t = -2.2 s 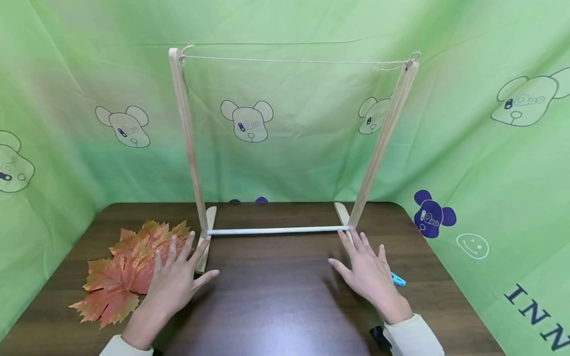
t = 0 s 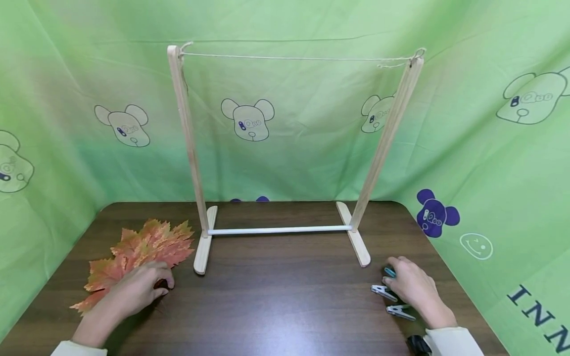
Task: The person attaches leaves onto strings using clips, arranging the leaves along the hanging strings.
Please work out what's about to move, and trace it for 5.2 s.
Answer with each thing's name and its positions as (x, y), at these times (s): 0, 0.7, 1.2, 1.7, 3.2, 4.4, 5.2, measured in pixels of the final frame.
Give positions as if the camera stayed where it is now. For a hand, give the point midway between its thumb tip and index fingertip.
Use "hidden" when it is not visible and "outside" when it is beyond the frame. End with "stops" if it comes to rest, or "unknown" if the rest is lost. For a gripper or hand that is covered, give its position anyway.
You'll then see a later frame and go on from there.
orange-red maple leaf: (105, 282) (105, 282) (105, 282) (105, 282) (105, 281) (103, 298) (137, 293)
bright blue clothespin: (390, 272) (390, 270) (389, 270) (390, 270) (391, 271) (392, 261) (386, 236)
left hand: (186, 292) (185, 286) (186, 286) (180, 302) (174, 311) (182, 286) (199, 260)
right hand: (400, 273) (399, 271) (399, 271) (400, 271) (402, 271) (403, 263) (395, 233)

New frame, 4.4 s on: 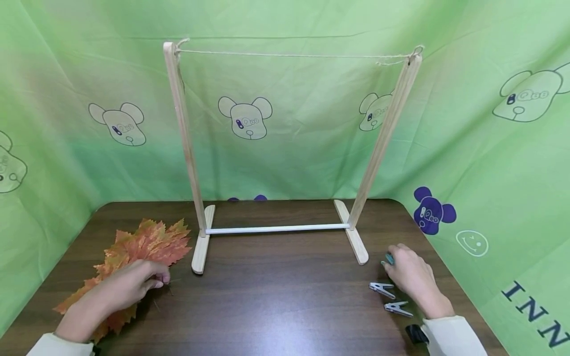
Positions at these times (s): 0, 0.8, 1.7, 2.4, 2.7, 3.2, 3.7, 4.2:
orange-red maple leaf: (100, 300) (135, 294) (184, 260) (213, 223) (221, 210) (230, 188) (233, 173) (232, 159)
bright blue clothespin: (390, 259) (384, 234) (355, 200) (321, 163) (309, 152) (287, 125) (266, 98) (251, 72)
left hand: (179, 287) (197, 260) (228, 217) (243, 181) (245, 164) (249, 139) (252, 119) (249, 100)
right hand: (401, 260) (394, 231) (363, 195) (333, 162) (321, 150) (298, 121) (277, 89) (262, 62)

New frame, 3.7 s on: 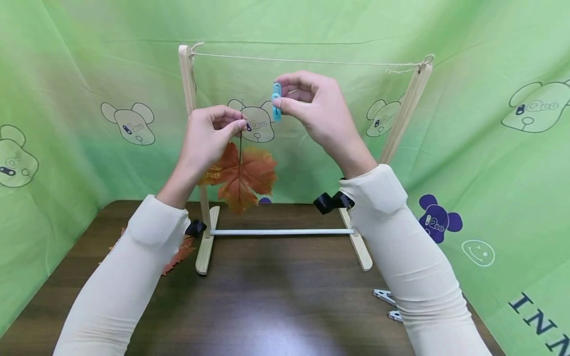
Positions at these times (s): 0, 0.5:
orange-red maple leaf: (240, 175) (240, 161)
bright blue clothespin: (277, 102) (263, 76)
left hand: (261, 122) (259, 103)
right hand: (288, 93) (274, 67)

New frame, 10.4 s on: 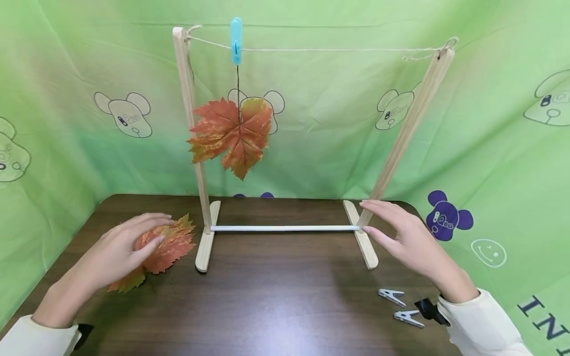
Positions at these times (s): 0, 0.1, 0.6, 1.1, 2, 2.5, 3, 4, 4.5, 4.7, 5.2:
orange-red maple leaf: (150, 257) (150, 257) (150, 257) (150, 257) (150, 257) (150, 257) (150, 257) (145, 250) (141, 252) (138, 253) (131, 258)
pale grey-blue clothespin: (391, 296) (391, 296) (391, 296) (391, 296) (391, 296) (390, 294) (391, 292) (392, 292) (392, 290) (391, 288) (391, 281)
left hand: (186, 230) (184, 236) (175, 266) (172, 288) (168, 296) (168, 300) (166, 301) (161, 300) (164, 297) (167, 294) (172, 287)
right hand: (378, 217) (382, 222) (395, 246) (404, 264) (402, 290) (401, 291) (400, 292) (405, 297) (405, 294) (403, 291) (403, 284)

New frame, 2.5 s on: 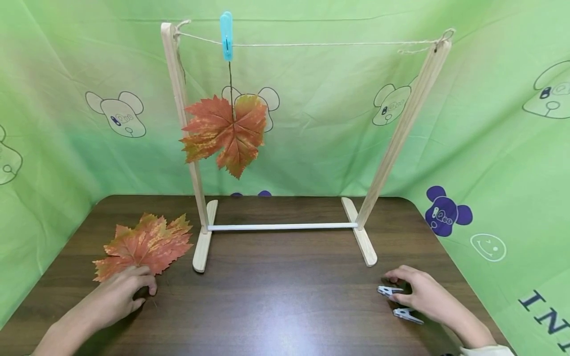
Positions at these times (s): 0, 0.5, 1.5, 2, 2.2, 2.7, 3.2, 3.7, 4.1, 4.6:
orange-red maple leaf: (134, 253) (134, 253) (134, 253) (130, 256) (126, 257) (118, 262) (111, 265) (118, 293) (126, 295) (143, 292)
pale grey-blue clothespin: (389, 292) (390, 290) (391, 289) (391, 288) (390, 286) (390, 279) (387, 275) (386, 268) (385, 261) (383, 246)
left hand: (165, 301) (163, 303) (158, 301) (161, 299) (164, 295) (168, 288) (176, 281) (184, 267) (194, 262) (211, 252)
right hand: (400, 288) (400, 289) (404, 294) (404, 291) (402, 288) (402, 282) (401, 276) (400, 268) (397, 260) (395, 246)

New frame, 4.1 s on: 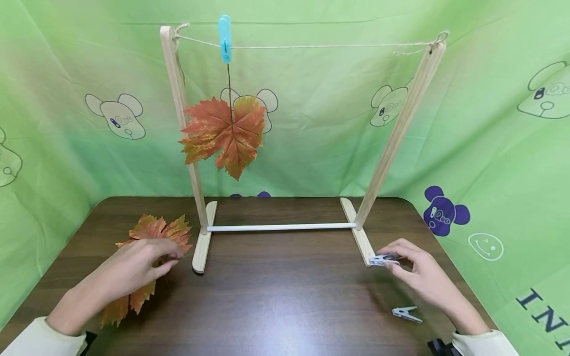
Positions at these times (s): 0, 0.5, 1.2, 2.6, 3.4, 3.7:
orange-red maple leaf: (127, 292) (145, 287) (181, 281) (260, 223) (282, 187) (287, 175)
pale grey-blue clothespin: (383, 260) (381, 245) (372, 226) (343, 161) (330, 108) (323, 83)
left hand: (193, 262) (210, 253) (237, 241) (292, 182) (308, 135) (311, 119)
right hand: (395, 260) (393, 246) (384, 222) (356, 158) (341, 103) (335, 78)

